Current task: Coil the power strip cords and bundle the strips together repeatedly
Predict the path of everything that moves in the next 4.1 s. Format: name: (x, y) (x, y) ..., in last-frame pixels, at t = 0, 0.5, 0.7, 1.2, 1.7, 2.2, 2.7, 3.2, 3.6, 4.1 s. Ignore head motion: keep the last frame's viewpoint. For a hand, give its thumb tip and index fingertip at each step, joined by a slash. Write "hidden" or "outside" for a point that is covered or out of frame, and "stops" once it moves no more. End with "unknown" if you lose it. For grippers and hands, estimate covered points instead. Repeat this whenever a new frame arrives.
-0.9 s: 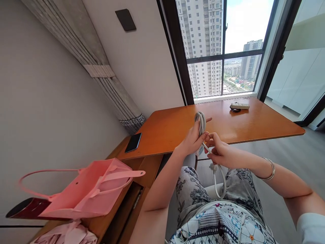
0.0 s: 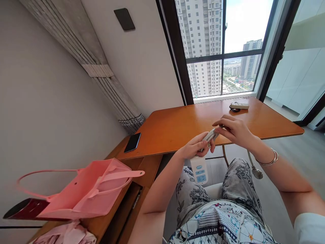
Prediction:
white power strip with blue sockets and white cord: (200, 169) (203, 175) (206, 170) (206, 150) (207, 150) (206, 147) (208, 147) (209, 151) (212, 163) (213, 176)
left hand: (207, 141)/(212, 143) (188, 124)/(195, 134) (186, 119)/(194, 130) (180, 119)/(186, 124) (210, 135)/(210, 130) (207, 134)/(208, 131) (209, 136)/(208, 133) (214, 141)/(213, 138) (211, 139)/(213, 138) unknown
right hand: (215, 128)/(212, 127) (217, 122)/(206, 126) (214, 125)/(205, 124) (214, 145)/(210, 135) (217, 156)/(209, 147) (210, 149)/(204, 143) (209, 157)/(202, 143) (207, 157)/(207, 150) (206, 148)/(213, 130) (205, 144)/(209, 140)

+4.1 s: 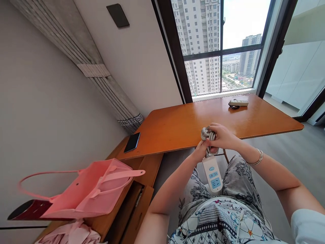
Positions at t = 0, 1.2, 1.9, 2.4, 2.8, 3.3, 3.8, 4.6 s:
white power strip with blue sockets and white cord: (213, 174) (213, 169) (214, 161) (211, 155) (215, 149) (214, 143) (217, 136) (219, 132)
right hand: (204, 142)/(208, 138) (225, 129)/(216, 135) (223, 132)/(214, 137) (213, 166)/(213, 156) (218, 152)/(217, 143) (215, 137)/(213, 133) (220, 130)/(220, 130) (222, 131)/(221, 131)

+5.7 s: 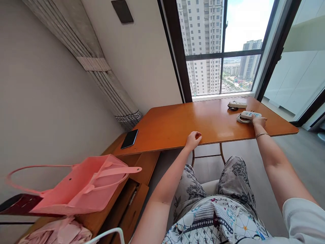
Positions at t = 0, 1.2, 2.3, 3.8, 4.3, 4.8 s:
left hand: (201, 137)/(201, 135) (208, 140)/(205, 135) (208, 139)/(205, 134) (207, 146)/(205, 134) (199, 142)/(205, 134) (199, 144)/(205, 134)
right hand: (252, 116)/(260, 114) (219, 130)/(220, 125) stops

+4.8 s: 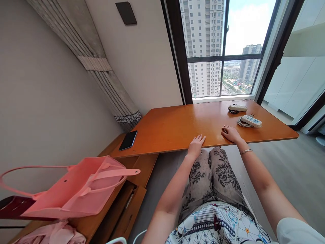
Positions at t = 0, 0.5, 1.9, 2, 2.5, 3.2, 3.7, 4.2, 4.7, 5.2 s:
white power strip with blue sockets and white cord: (251, 121) (251, 121) (251, 121) (251, 121) (251, 121) (251, 121) (255, 128) (254, 128) (256, 130) (258, 134)
orange wooden table: (209, 124) (209, 127) (209, 129) (209, 129) (209, 129) (209, 129) (209, 129) (208, 130) (209, 132) (209, 135)
left hand: (198, 147)/(205, 137) (198, 149)/(205, 141) (196, 154)/(204, 144) (196, 154)/(204, 144) (197, 153)/(204, 143) (198, 154)/(204, 143) (197, 154)/(204, 144) (197, 154)/(204, 144) (196, 157)/(204, 148) (195, 162)/(204, 152)
right hand: (221, 132)/(221, 128) (222, 136)/(222, 131) (222, 140)/(222, 135) (222, 139)/(222, 134) (222, 139)/(223, 135) (230, 134)/(227, 132) (252, 128)/(258, 123) (252, 130)/(257, 124) (255, 133)/(260, 127) (257, 136)/(263, 130)

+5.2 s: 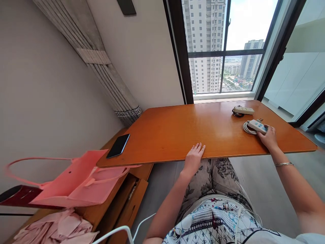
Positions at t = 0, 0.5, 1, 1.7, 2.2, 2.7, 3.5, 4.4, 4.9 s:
white power strip with blue sockets and white cord: (258, 127) (259, 127) (252, 125) (239, 123) (259, 131) (273, 134) (275, 134) (293, 131) (291, 128)
left hand: (196, 156)/(204, 146) (200, 159)/(205, 146) (213, 150)/(211, 139) (222, 141)/(219, 131) (213, 130)/(216, 123) (205, 127)/(202, 128) (190, 141)/(193, 137) (143, 124)/(143, 125) unknown

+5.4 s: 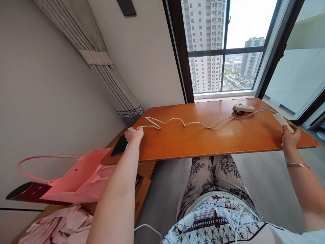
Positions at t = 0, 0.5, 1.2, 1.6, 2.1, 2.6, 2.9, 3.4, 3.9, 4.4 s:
white power strip with blue sockets and white cord: (283, 123) (281, 124) (276, 124) (278, 124) (277, 126) (276, 126) (276, 126) (276, 127) (294, 129) (291, 128)
left hand: (142, 127)/(136, 125) (188, 129)/(189, 121) (179, 128)/(179, 132) (179, 129)/(180, 130) (180, 129)/(182, 132) (180, 130)/(180, 131) (179, 129)/(179, 131) (176, 118)/(177, 117) (184, 133)/(182, 130) (176, 125)/(174, 134)
right hand: (282, 126)/(289, 126) (280, 127)/(286, 126) (284, 126)/(280, 124) (251, 117)/(250, 115) (233, 117)/(237, 113) (238, 118)/(240, 114) (240, 126)/(240, 127) (240, 131)/(240, 131) (253, 122)/(253, 121) (249, 124)/(248, 122)

